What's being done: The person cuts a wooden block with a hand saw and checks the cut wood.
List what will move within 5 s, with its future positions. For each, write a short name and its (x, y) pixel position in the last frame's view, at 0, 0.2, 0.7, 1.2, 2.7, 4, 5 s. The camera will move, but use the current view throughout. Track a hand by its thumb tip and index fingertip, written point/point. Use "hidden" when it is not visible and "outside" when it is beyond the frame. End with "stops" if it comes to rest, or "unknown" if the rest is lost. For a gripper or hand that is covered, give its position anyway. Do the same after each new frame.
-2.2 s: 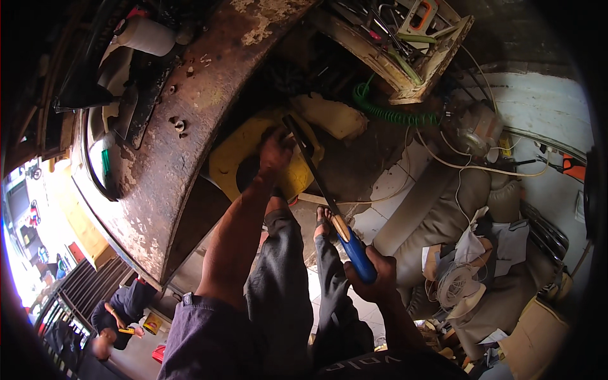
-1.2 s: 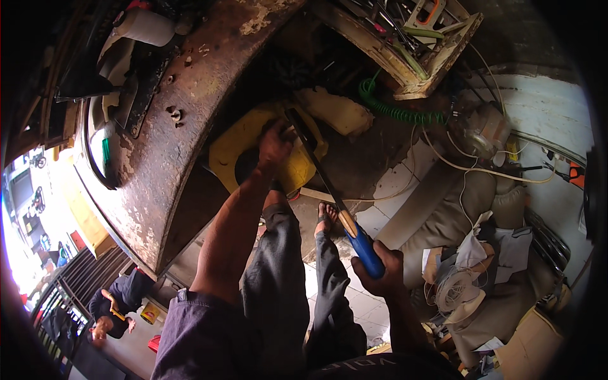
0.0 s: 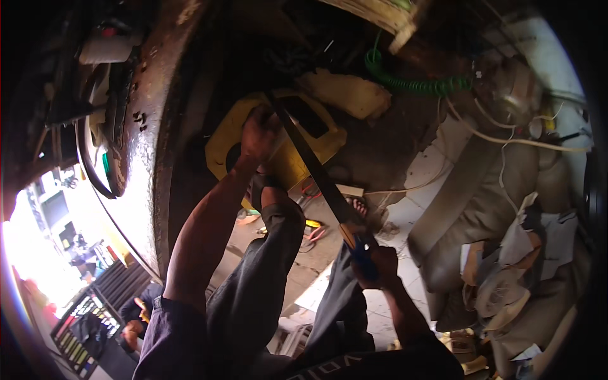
hand saw with blue handle: (327, 187) (324, 184) (323, 186) (317, 176) (317, 162) (326, 187) (334, 213)
small wooden block: (279, 127) (279, 126) (279, 123) (279, 121) (281, 129) (284, 122) (295, 132)
left hand: (281, 118)/(273, 111) (264, 117)/(258, 107) (263, 117)/(258, 112) (269, 118)/(263, 116) (279, 124)/(273, 116) (288, 121)/(282, 119) (294, 138)/(294, 126)
right hand: (352, 263)/(362, 259) (359, 251)/(365, 247) (355, 251)/(361, 246) (355, 245)/(359, 240) (341, 232)/(346, 214) (342, 263)/(352, 253) (345, 287)/(359, 287)

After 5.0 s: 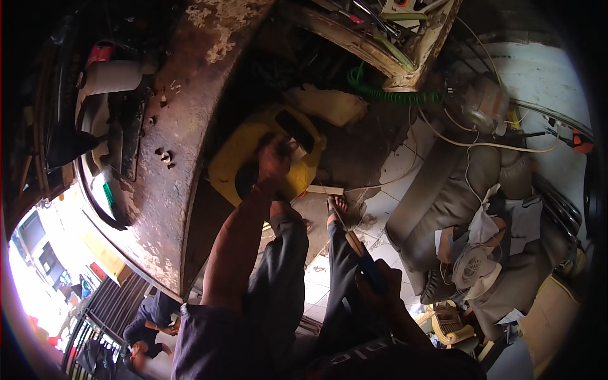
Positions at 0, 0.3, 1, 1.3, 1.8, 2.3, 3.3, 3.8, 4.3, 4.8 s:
hand saw with blue handle: (338, 220) (329, 213) (335, 222) (317, 201) (342, 227) (325, 194) (310, 181) (330, 226) (341, 235) (323, 207)
left hand: (291, 152)/(289, 141) (289, 146)/(284, 136) (292, 146)/(287, 137) (287, 145)/(282, 134) (289, 148)/(286, 136) (291, 149)/(290, 137) (285, 149)/(283, 135) (276, 150)/(273, 135) (287, 149)/(287, 137) (289, 145)/(285, 137)
right hand: (354, 276)/(364, 275) (343, 276)/(350, 268) (351, 287)/(354, 270) (338, 265)/(342, 247) (349, 288)/(353, 265) (341, 262)/(346, 238) (327, 246)/(330, 222) (340, 284)/(341, 255) (346, 294)/(352, 266) (341, 271)/(345, 240)

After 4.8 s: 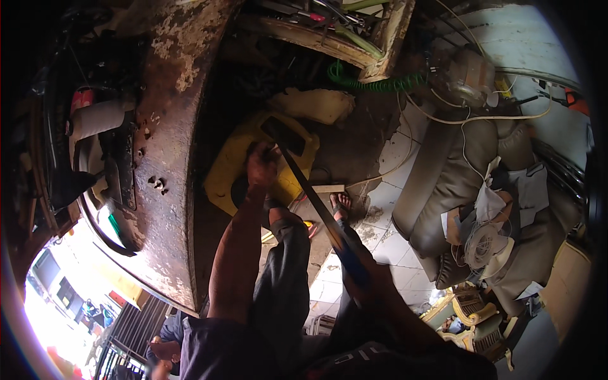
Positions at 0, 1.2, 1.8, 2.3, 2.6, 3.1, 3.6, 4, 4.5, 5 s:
hand saw with blue handle: (319, 208) (345, 238) (310, 172) (303, 169) (316, 192) (300, 172) (329, 170) (370, 197) (364, 211) (378, 229)
small wooden block: (276, 148) (285, 149) (285, 147) (279, 148) (277, 148) (276, 148) (288, 159) (289, 146) (288, 148) (262, 172)
left hand: (283, 153)/(279, 146) (286, 151)/(280, 146) (280, 150)/(277, 143) (277, 154)/(274, 143) (283, 151)/(277, 140) (279, 153)/(276, 144) (280, 150)/(276, 141) (297, 154)/(292, 141) (292, 157)/(279, 133) (279, 180)/(241, 164)
right hand: (345, 268)/(345, 238) (361, 296)/(366, 268) (325, 229)/(325, 200) (323, 225)/(324, 211) (341, 247)/(342, 226) (326, 225)/(330, 216) (339, 213)/(345, 194) (385, 237)/(394, 239) (380, 250)/(389, 251) (391, 262)/(399, 261)

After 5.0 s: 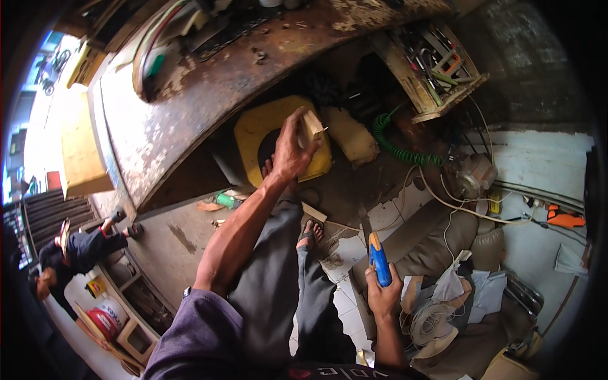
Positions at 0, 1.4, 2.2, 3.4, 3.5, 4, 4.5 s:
hand saw with blue handle: (370, 232) (237, 211) (229, 189) (214, 160) (211, 177) (223, 185) (238, 193)
small wooden block: (310, 127) (262, 168) (262, 174) (274, 164) (266, 175) stops
left hand: (316, 144)/(301, 109) (250, 165)/(245, 160) (243, 170)/(242, 171) (254, 161)/(252, 157) (245, 165)/(242, 162) (249, 170)/(247, 166) (249, 169)/(247, 167)
right hand: (369, 270)/(375, 272) (272, 278)/(291, 279) (256, 236)/(267, 229) (229, 175)/(236, 173) (229, 188)/(236, 185) (243, 207)/(248, 203) (260, 220)/(264, 213)

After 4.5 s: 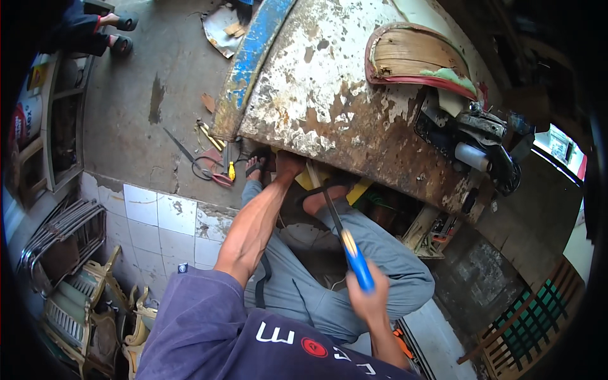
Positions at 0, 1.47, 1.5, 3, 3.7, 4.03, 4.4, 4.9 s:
hand saw with blue handle: (339, 225) (344, 228) (341, 213) (337, 172) (348, 246) (320, 180) (337, 170) (337, 180)
small wooden block: (313, 174) (317, 171) (319, 178) (329, 175) (314, 173) (312, 175) (328, 175) (325, 177)
left hand: (307, 152)/(304, 144) (310, 152)/(308, 144) (311, 152)/(309, 143) (319, 157)/(316, 145) (305, 151)/(301, 139) (309, 156)/(305, 145) (319, 157)/(315, 146) (315, 152)/(313, 147)
right hand: (350, 266)/(352, 263) (353, 272)/(356, 266) (348, 250)/(351, 246) (338, 198)/(340, 199) (357, 287)/(359, 279) (335, 211)/(336, 210) (336, 188)/(338, 192) (338, 198)/(342, 200)

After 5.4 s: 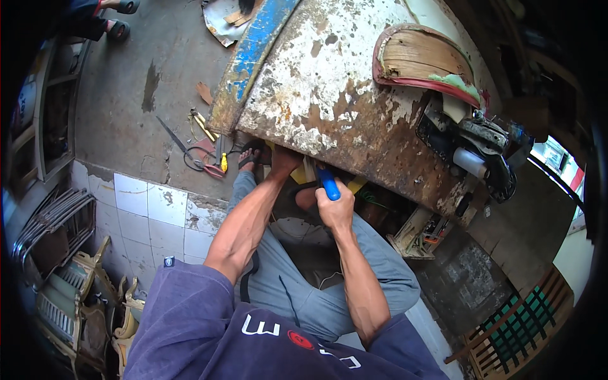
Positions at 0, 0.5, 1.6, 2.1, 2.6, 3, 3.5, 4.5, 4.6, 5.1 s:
hand saw with blue handle: (322, 170) (330, 198) (332, 176) (327, 178) (324, 178) (333, 171) (331, 173) (322, 179) (327, 220) (331, 238)
left hand: (305, 147)/(302, 137) (306, 152)/(301, 133) (314, 151)/(312, 136) (312, 153)/(306, 132) stops
right hand: (322, 188)/(327, 192) (339, 242)/(348, 218) (331, 199)/(334, 182) (326, 198)/(332, 180) (331, 201)/(332, 190) (324, 186)/(324, 181) (328, 191)/(331, 178) (330, 208)/(334, 190) (335, 255)/(339, 231) (337, 271)/(344, 246)

